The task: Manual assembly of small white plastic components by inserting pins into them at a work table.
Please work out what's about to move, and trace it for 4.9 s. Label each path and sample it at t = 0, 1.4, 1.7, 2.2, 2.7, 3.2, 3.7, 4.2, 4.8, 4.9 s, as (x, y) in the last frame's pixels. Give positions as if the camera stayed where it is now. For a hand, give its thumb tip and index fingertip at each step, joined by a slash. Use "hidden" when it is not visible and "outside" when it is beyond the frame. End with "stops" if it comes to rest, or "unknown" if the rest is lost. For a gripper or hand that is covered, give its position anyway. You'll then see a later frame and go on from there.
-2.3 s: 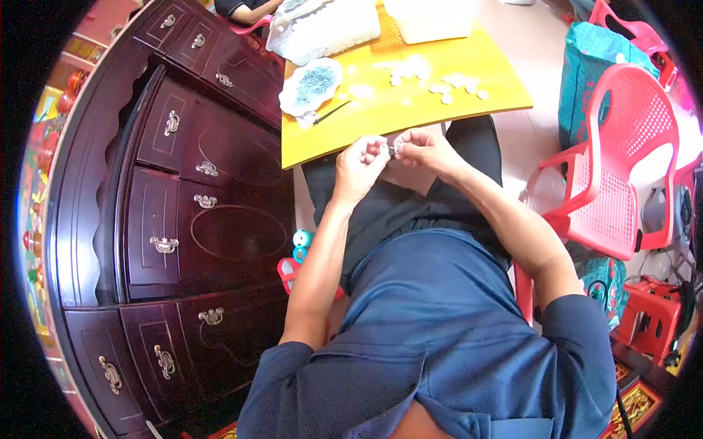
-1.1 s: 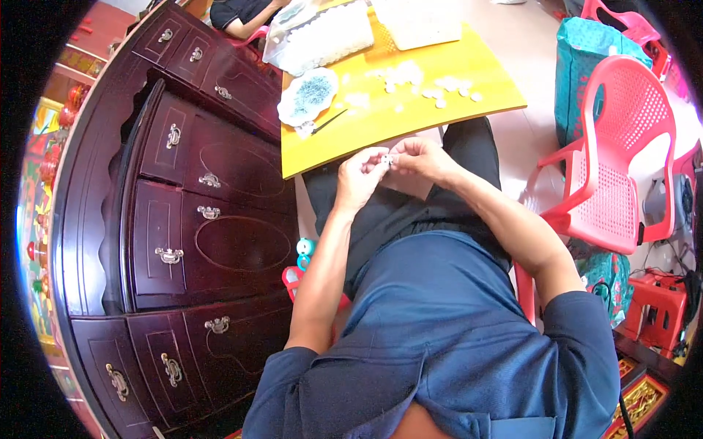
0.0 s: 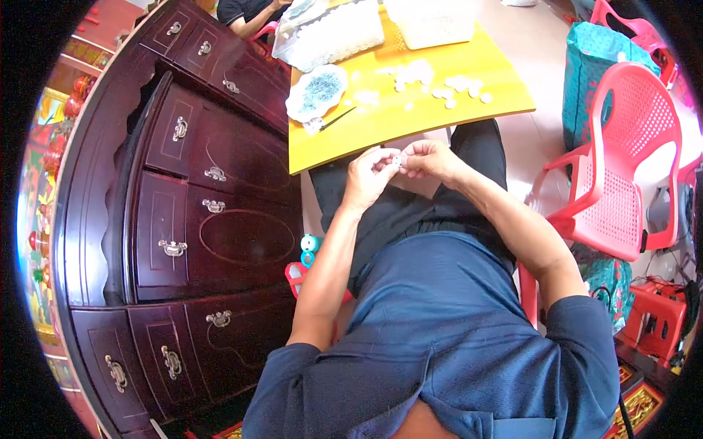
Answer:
left hand: (397, 165)/(398, 154) (401, 166)/(397, 151) (399, 165)/(396, 150) (397, 163)/(396, 152) (404, 164)/(400, 145) (424, 122)/(424, 118) (434, 116)/(433, 102) (414, 95)/(414, 87) (412, 88)/(410, 85) (402, 86)/(399, 84)
right hand: (401, 160)/(400, 164) (400, 154)/(395, 159) (399, 156)/(399, 161) (400, 158)/(396, 164) (409, 153)/(402, 160) (427, 147)/(417, 154) (409, 168)/(404, 177) (407, 178)/(403, 186) (410, 169)/(407, 176) (412, 162)/(409, 167)

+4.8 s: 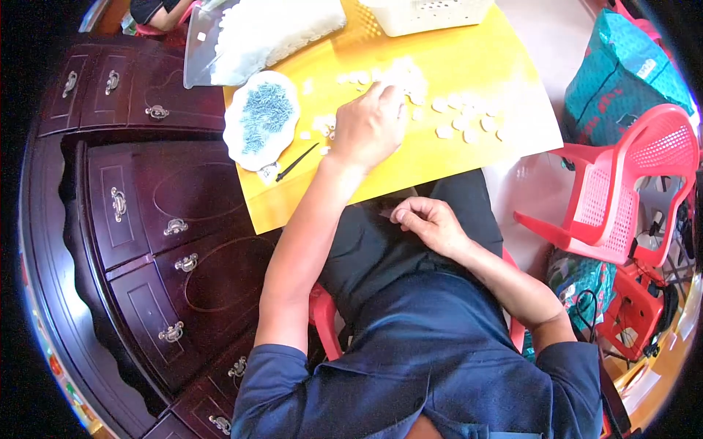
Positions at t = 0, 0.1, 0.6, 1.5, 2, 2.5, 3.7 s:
small white plastic base piece: (417, 114) (417, 114) (419, 112) (405, 185) (409, 195) stops
left hand: (397, 106)/(394, 101) (384, 112)/(380, 109) (360, 169)/(357, 166) (380, 177)/(381, 173) (396, 190)/(401, 188) (395, 191)/(397, 189) (394, 192)/(396, 192)
right hand: (399, 213)/(395, 218) (402, 212)/(397, 214) (427, 120)/(425, 109) (414, 173)/(405, 180) (418, 185)/(409, 191) (408, 196)/(404, 192) (408, 198)/(408, 191)

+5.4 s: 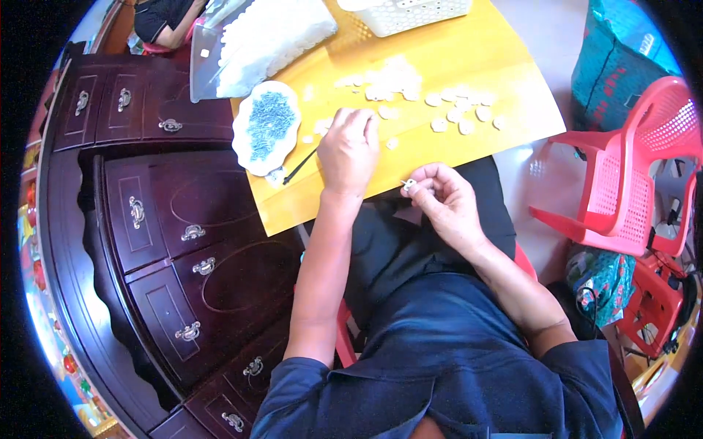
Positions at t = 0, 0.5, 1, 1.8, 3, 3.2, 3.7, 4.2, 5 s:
small white plastic cover piece: hidden hidden hidden (377, 151) (409, 205) (414, 200) (398, 192) (393, 186) (401, 190)
left hand: (375, 117)/(374, 115) (391, 117)/(385, 107) (395, 123)/(391, 113) (380, 156)/(376, 147) (412, 205)/(415, 197) (420, 206)/(418, 192) (400, 194)/(398, 185) (394, 192)/(390, 173) (397, 196)/(399, 180)

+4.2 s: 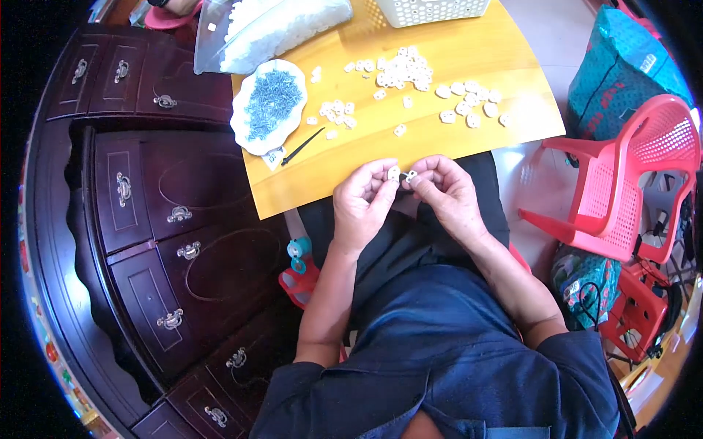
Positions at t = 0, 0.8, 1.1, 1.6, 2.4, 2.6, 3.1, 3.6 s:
small white plastic cover piece: (393, 173) (402, 178) (402, 177) (405, 177) (407, 180) (409, 180) (411, 178) (416, 171)
left hand: (394, 179)/(392, 161) (397, 184)/(400, 168) (399, 183)/(403, 168) (412, 191)/(411, 162) (410, 186)/(410, 169) (410, 184)/(411, 169) unknown
right hand: (415, 179)/(413, 170) (411, 183)/(408, 174) (411, 182)/(406, 174) (413, 175)/(406, 180) (419, 172)/(409, 184) (420, 173)/(410, 183) (422, 171)/(413, 180) (425, 167)/(416, 174)

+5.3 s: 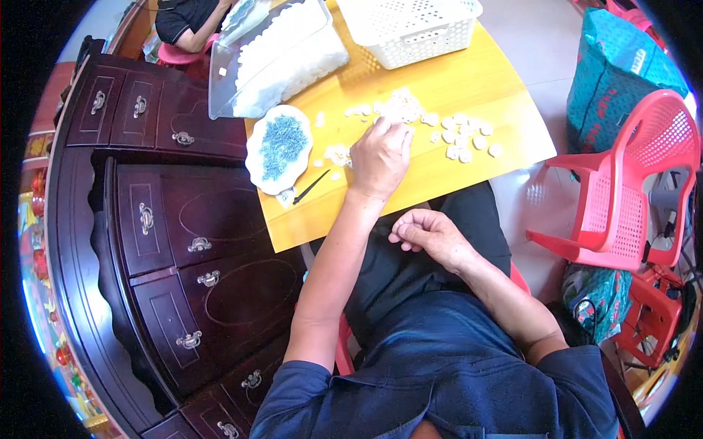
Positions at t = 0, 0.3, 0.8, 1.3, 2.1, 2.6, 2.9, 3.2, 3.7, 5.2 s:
left hand: (409, 134)/(406, 131) (395, 155)/(394, 156) (390, 215)/(388, 208) (349, 173)/(349, 169) (395, 222)/(389, 221) (397, 233)/(394, 228) (400, 228)/(396, 222) (399, 221)/(397, 220) (402, 214)/(399, 216) (394, 215)/(393, 216)
right hand: (399, 228)/(395, 232) (408, 212)/(398, 222) (409, 216)/(402, 219) (404, 220)/(401, 224) (406, 223)/(403, 226) (407, 225)/(406, 231) (409, 221)/(408, 231) (409, 214)/(408, 223) (417, 210)/(413, 212) (409, 216)/(406, 210)

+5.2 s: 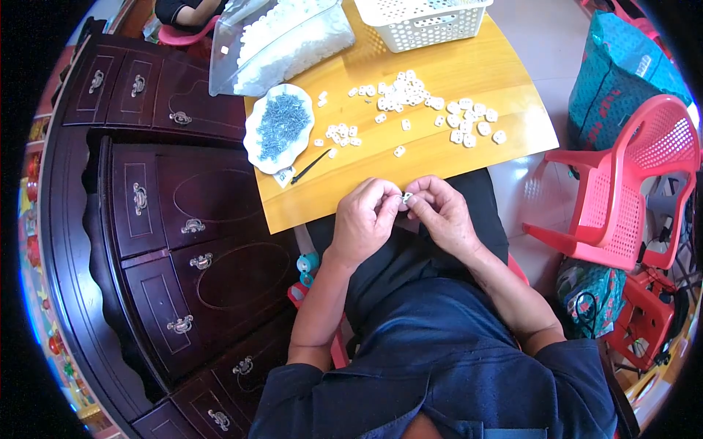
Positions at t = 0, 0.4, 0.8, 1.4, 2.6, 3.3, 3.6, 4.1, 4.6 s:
small white plastic base piece: (408, 198) (410, 197) (411, 194) (415, 187) (420, 187) (418, 182) (417, 186) (412, 190) (412, 191)
small white plastic cover piece: hidden hidden hidden hidden (390, 169) (397, 181) (398, 185) (400, 188) hidden
left hand: (396, 197)/(394, 198) (399, 196)/(398, 197) (402, 192)/(401, 191) (390, 121)/(387, 103) (387, 169)/(389, 164) (399, 187)/(400, 172) (400, 194)/(401, 176) (402, 196)/(403, 179) unknown
right hand: (411, 199)/(407, 193) (411, 199)/(409, 194) (414, 195)/(411, 191) (419, 187)/(416, 183) (423, 187)/(422, 182) (423, 183)/(420, 178) (420, 188)/(417, 182) (415, 192)/(411, 187) (414, 192)/(411, 188)

